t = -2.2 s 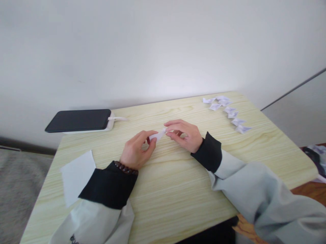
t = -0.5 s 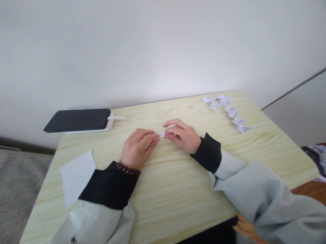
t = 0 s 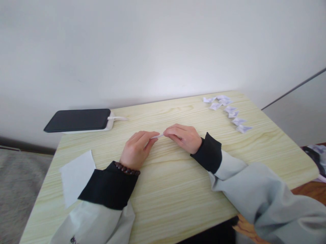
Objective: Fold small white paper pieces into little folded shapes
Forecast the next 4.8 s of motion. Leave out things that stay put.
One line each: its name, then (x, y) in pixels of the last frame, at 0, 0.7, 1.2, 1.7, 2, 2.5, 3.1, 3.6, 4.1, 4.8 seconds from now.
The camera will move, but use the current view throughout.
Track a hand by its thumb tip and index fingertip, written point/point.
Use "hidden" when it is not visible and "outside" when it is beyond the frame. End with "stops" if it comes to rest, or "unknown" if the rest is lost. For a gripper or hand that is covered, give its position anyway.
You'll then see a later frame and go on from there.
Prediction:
small folded white paper: (159, 136) (155, 141) (154, 146) (154, 145) (154, 145) (154, 145) (160, 136) (161, 137) stops
left hand: (157, 139)/(159, 135) (161, 140)/(161, 139) (160, 140)/(159, 142) (161, 142)/(161, 143) (160, 142)/(161, 144) (162, 144)/(162, 145) (159, 140)/(157, 132) (161, 140)/(158, 135) (157, 137)/(152, 137) (155, 136)/(158, 135)
right hand: (167, 135)/(163, 136) (165, 141)/(163, 141) (166, 143)/(162, 144) (166, 144)/(167, 147) (169, 144)/(166, 146) (167, 146)/(168, 150) (170, 137)/(171, 141) (166, 139)/(166, 139) (169, 138)/(166, 137) (169, 138)/(164, 138)

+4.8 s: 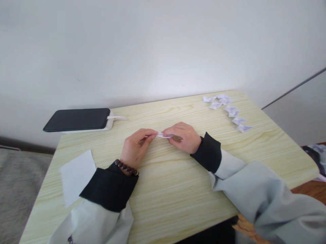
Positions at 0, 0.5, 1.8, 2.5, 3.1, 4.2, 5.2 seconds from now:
small folded white paper: (162, 136) (162, 136) (162, 136) (162, 136) (164, 135) (165, 135) (162, 129)
right hand: (169, 138)/(163, 137) (166, 138)/(164, 138) (165, 139)/(164, 138) (165, 138)/(164, 138) (166, 136)/(167, 135) (164, 138)/(165, 137) (170, 127)/(169, 134)

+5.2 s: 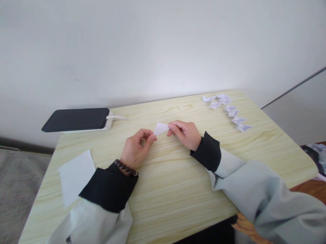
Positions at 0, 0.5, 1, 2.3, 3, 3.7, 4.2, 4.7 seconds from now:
small folded white paper: (161, 129) (160, 133) (162, 132) (162, 132) (160, 136) (159, 135) (158, 135) (161, 135)
left hand: (155, 137)/(154, 138) (158, 139)/(158, 142) (158, 138)/(161, 138) (158, 139)/(161, 144) (160, 141)/(159, 149) (160, 140)/(159, 143) (161, 142)/(158, 136) (160, 141)/(157, 129)
right hand: (169, 127)/(168, 134) (166, 132)/(164, 134) (167, 130)/(165, 132) (168, 129)/(166, 131) (165, 136)/(163, 136) (165, 135)/(165, 138) (165, 135)/(164, 137) (166, 138)/(163, 135)

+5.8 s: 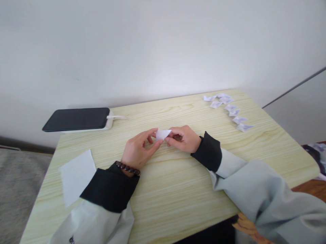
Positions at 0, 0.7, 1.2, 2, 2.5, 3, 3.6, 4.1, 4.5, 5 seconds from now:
small folded white paper: (162, 134) (161, 133) (161, 132) (156, 132) (154, 131) (156, 133) (160, 133) (157, 137) (159, 138) (158, 141)
left hand: (161, 141)/(158, 130) (160, 140)/(157, 130) (158, 139)/(161, 124) (155, 133)/(156, 126) (154, 134)/(154, 125) (157, 135)/(155, 126) (161, 138)/(159, 128) (155, 129)/(161, 137) (156, 130)/(160, 135) (157, 133)/(160, 139)
right hand: (166, 141)/(169, 145) (165, 139)/(167, 142) (163, 136)/(165, 140) (159, 138)/(162, 138) (159, 137)/(161, 141) (162, 136)/(160, 131) (161, 136)/(161, 131) (160, 137)/(158, 134) (158, 138)/(161, 137) (158, 141)/(159, 136)

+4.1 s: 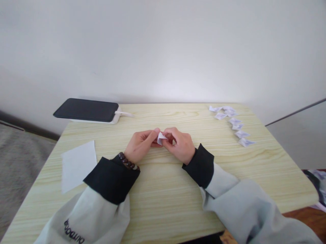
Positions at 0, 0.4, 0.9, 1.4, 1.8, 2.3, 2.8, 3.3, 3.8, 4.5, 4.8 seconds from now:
small folded white paper: (161, 138) (162, 140) (161, 143) (159, 143) (160, 143) (160, 142) (160, 144) (159, 145) (159, 144) (159, 144) (161, 139)
left hand: (160, 131)/(164, 139) (161, 131)/(163, 137) (161, 134)/(163, 141) (160, 132)/(161, 140) (161, 135)/(162, 136) (162, 135)/(161, 135) (162, 135)/(162, 136) (162, 136)/(162, 136) (163, 136)/(162, 136) (163, 136)/(161, 137) (162, 133)/(162, 133)
right hand: (164, 139)/(162, 135) (161, 140)/(164, 139) (161, 142)/(163, 138) (167, 144)/(161, 143) (167, 144)/(162, 138) unknown

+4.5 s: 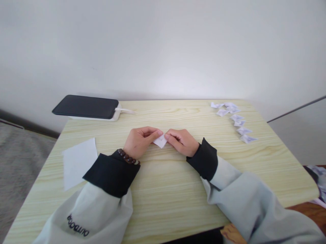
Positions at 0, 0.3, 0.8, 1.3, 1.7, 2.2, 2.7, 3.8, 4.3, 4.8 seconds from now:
small folded white paper: (160, 140) (162, 135) (163, 132) (164, 131) (163, 132) (161, 132) (161, 132) (161, 138) (162, 133) (162, 131)
right hand: (165, 137)/(171, 145) (167, 134)/(171, 142) (169, 130)/(172, 139) (169, 130)/(173, 138) (169, 130)/(172, 138) (168, 131)/(169, 139) (167, 132)/(169, 139) (166, 135)/(170, 143) (167, 133)/(169, 140) (169, 131)/(170, 138)

